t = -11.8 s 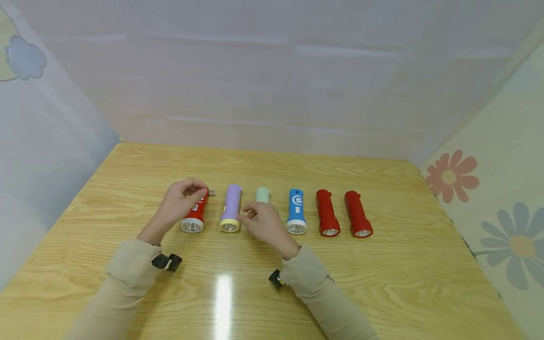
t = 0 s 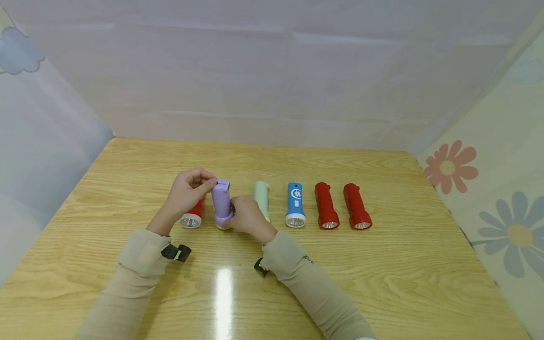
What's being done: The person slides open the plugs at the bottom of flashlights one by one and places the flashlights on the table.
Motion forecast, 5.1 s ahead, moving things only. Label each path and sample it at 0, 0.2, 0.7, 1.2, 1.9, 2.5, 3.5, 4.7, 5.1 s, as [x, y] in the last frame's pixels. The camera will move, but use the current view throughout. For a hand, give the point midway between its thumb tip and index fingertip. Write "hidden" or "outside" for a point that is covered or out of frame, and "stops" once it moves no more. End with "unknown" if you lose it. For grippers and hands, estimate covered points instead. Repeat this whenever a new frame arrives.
left hand: [220, 182] [220, 182] [221, 187] [222, 191] stops

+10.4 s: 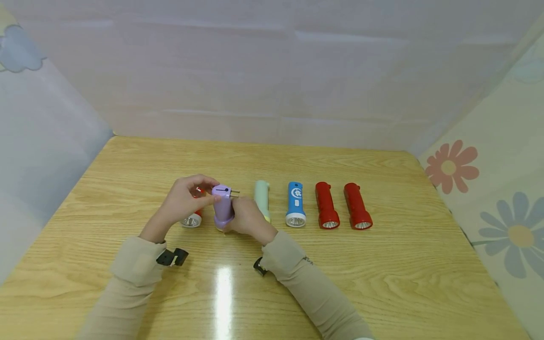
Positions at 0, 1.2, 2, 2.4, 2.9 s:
left hand: [224, 192] [224, 185] [225, 184] [225, 179] [226, 176]

